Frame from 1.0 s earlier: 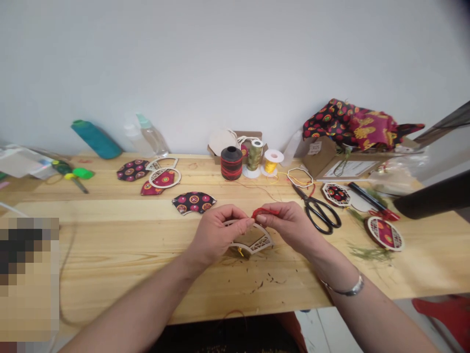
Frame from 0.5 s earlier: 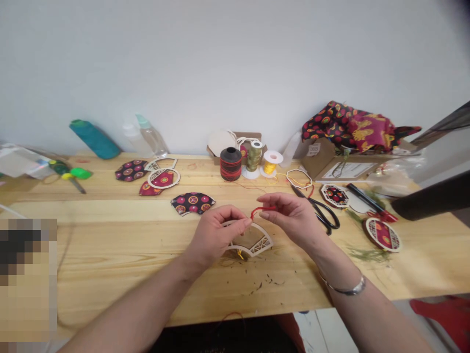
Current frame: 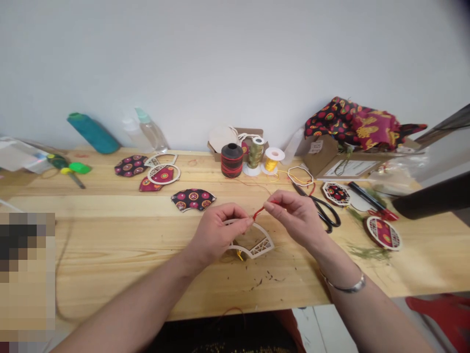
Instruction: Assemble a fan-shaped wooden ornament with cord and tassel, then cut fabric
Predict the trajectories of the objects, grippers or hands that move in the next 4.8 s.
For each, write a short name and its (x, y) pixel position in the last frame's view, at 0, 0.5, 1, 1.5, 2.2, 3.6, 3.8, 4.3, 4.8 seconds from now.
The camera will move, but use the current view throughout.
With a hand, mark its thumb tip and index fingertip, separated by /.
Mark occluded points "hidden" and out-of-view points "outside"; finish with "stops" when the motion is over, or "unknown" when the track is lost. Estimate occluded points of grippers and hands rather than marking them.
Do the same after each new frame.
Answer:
fan-shaped wooden frame with tassel: (251, 240) (251, 244) (253, 251) (250, 237) (250, 235) (250, 234) (251, 235) stops
red cord loop: (259, 211) (263, 214) (262, 220) (254, 203) (254, 202) (252, 206) (251, 206) (256, 203) (254, 207)
left hand: (254, 221)/(249, 226) (255, 226)/(252, 231) (259, 234)/(255, 239) (253, 217)/(248, 222) (254, 213)/(250, 221) (254, 216)/(254, 220) stops
right hand: (264, 204)/(269, 213) (265, 200)/(268, 211) (263, 204)/(264, 203) (264, 198)/(267, 205) (254, 214)/(257, 216) (254, 211)/(257, 220) (254, 214)/(258, 220) stops

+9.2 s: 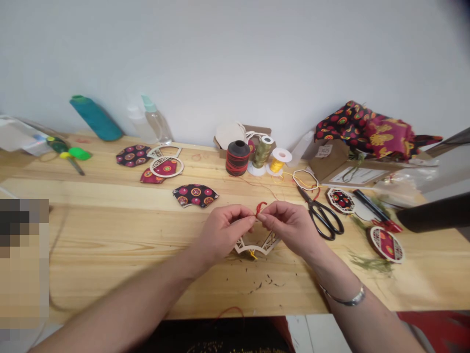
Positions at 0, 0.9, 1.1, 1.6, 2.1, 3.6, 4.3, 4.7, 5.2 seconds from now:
fan-shaped wooden frame with tassel: (255, 238) (255, 239) (254, 238) (256, 233) (254, 223) (252, 216) (247, 206) (242, 201) (259, 220)
red cord loop: (259, 207) (259, 206) (258, 205) (256, 205) (252, 197) (253, 195) (254, 189) (256, 197) (258, 223)
left hand: (256, 219)/(256, 226) (255, 220)/(256, 228) (254, 219)/(257, 227) (253, 216)/(253, 224) (250, 208)/(252, 211) (254, 205)/(245, 196) (253, 206)/(257, 212) (250, 205)/(252, 205) (258, 222)/(265, 227)
right hand: (258, 215)/(261, 221) (257, 215)/(261, 221) (258, 215)/(261, 222) (265, 206)/(260, 219) (265, 211)/(261, 217) (264, 209)/(263, 216) (256, 214)/(250, 211) (253, 229)/(244, 210) (270, 205)/(265, 195)

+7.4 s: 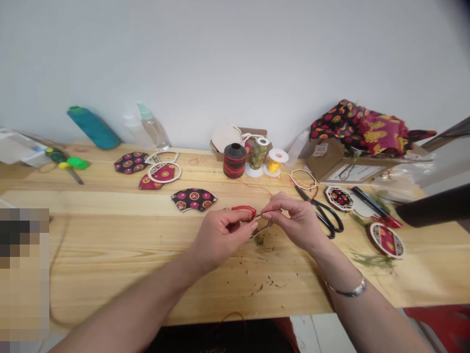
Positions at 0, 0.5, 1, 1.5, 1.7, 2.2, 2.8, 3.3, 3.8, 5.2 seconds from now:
red cord loop: (246, 209) (250, 208) (253, 206) (262, 213) (267, 207) (263, 205) (263, 205) (262, 204) (266, 206) (258, 215)
left hand: (257, 223)/(262, 228) (254, 220)/(259, 217) (253, 222)/(258, 221) (255, 226)/(260, 229) (255, 225)/(258, 228) (253, 225)/(258, 226) (253, 225)/(256, 229) (253, 222)/(257, 217) (252, 223)/(257, 220) (255, 221)/(261, 218)
right hand: (264, 213)/(262, 216) (262, 214)/(260, 216) (260, 218)/(255, 207) (256, 222)/(258, 219) (258, 220)/(259, 222) (258, 225)/(259, 225) (258, 227)/(258, 221) (258, 225)/(259, 219) (258, 226)/(258, 219) (260, 218)/(262, 218)

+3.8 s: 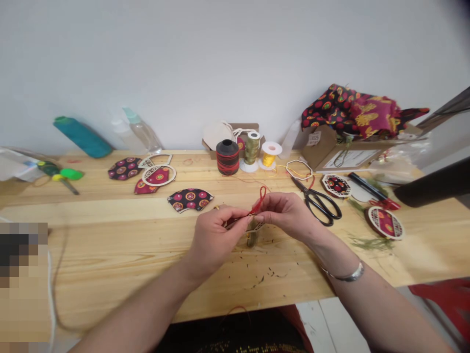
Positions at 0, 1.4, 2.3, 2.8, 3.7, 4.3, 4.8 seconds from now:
fan-shaped wooden frame with tassel: (253, 223) (253, 218) (262, 228) (261, 229) (258, 225) stops
red cord loop: (260, 200) (253, 210) (258, 225) (258, 214) (262, 209) (259, 211) (267, 210)
left hand: (248, 218)/(252, 214) (249, 215)/(255, 212) (251, 217)/(259, 216) (251, 220)/(262, 211) (248, 218)/(259, 207) (248, 217)/(259, 210) (249, 215)/(258, 213)
right hand: (252, 220)/(253, 213) (255, 213)/(257, 212) (262, 227)/(254, 222) (263, 220)/(262, 215) (265, 207)/(261, 211) (262, 210)/(261, 214) (265, 214)/(256, 212)

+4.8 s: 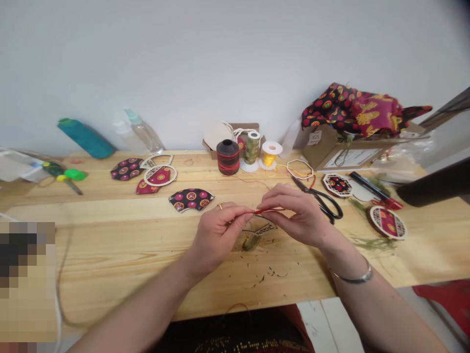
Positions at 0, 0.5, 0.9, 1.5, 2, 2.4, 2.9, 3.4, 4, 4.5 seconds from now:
fan-shaped wooden frame with tassel: (256, 225) (247, 212) (244, 215) (246, 221) (248, 220) (250, 222) stops
red cord loop: (267, 210) (251, 196) (255, 197) (260, 205) (263, 206) (265, 205) (264, 207) (264, 207) (263, 208) (264, 204)
left hand: (249, 215)/(258, 213) (237, 202)/(242, 201) (239, 205)/(245, 204) (242, 208)/(249, 209) (245, 210)/(252, 209) (246, 214)/(253, 210) (246, 212)/(248, 210) (245, 211)/(249, 210) (246, 212)/(250, 213) (247, 214)/(252, 214)
right hand: (265, 213)/(256, 212) (259, 204)/(266, 211) (246, 218)/(243, 205) (249, 215)/(250, 203) (250, 212)/(251, 205) (251, 210)/(252, 206) (252, 212)/(252, 206) (251, 213)/(252, 206) (250, 214)/(250, 208) (259, 209)/(258, 203)

